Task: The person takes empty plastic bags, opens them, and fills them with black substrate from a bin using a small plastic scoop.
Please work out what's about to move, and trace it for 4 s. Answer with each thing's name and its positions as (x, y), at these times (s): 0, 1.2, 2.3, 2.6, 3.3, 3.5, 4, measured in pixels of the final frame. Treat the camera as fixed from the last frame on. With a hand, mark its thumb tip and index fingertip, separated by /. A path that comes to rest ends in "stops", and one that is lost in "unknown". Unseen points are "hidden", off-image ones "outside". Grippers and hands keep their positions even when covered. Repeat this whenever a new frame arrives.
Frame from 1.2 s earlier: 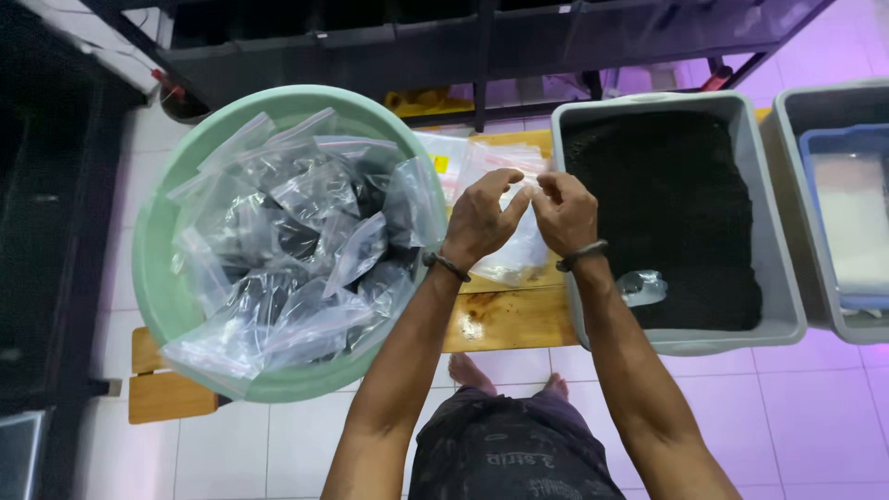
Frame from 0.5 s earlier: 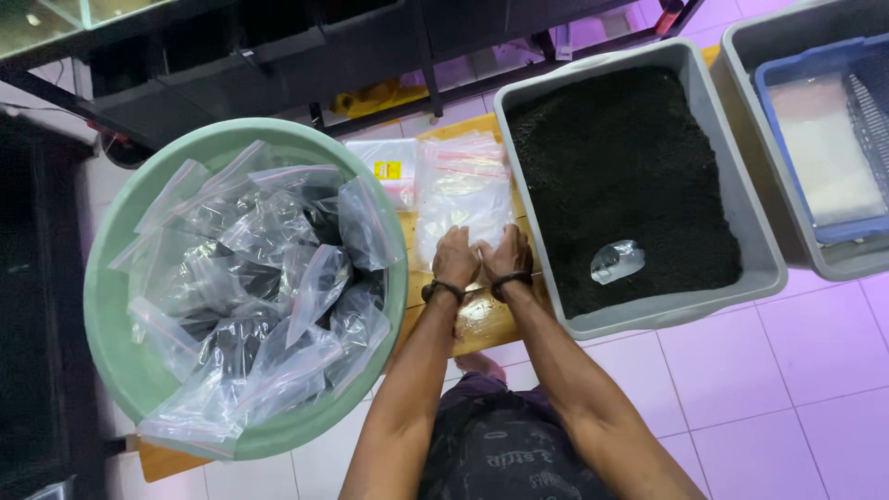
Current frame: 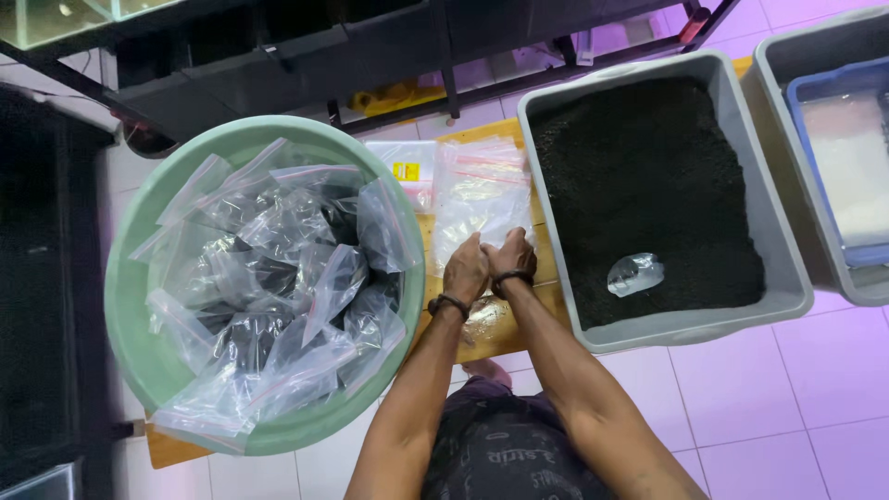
empty clear zip bag: (479, 215) (580, 196) (725, 215) (722, 201) (700, 174) (694, 181) (703, 181)
left hand: (480, 254)/(479, 232) (584, 230)/(589, 221) (739, 222)/(742, 220) (735, 207)/(725, 215) (748, 189)/(714, 200) (722, 176)/(712, 201) (737, 173)/(715, 199)
right hand: (479, 246)/(506, 238) (602, 191)/(597, 195) (737, 228)/(742, 233) (746, 207)/(741, 208) (747, 182)/(729, 194) (733, 189)/(731, 192) (767, 170)/(753, 185)

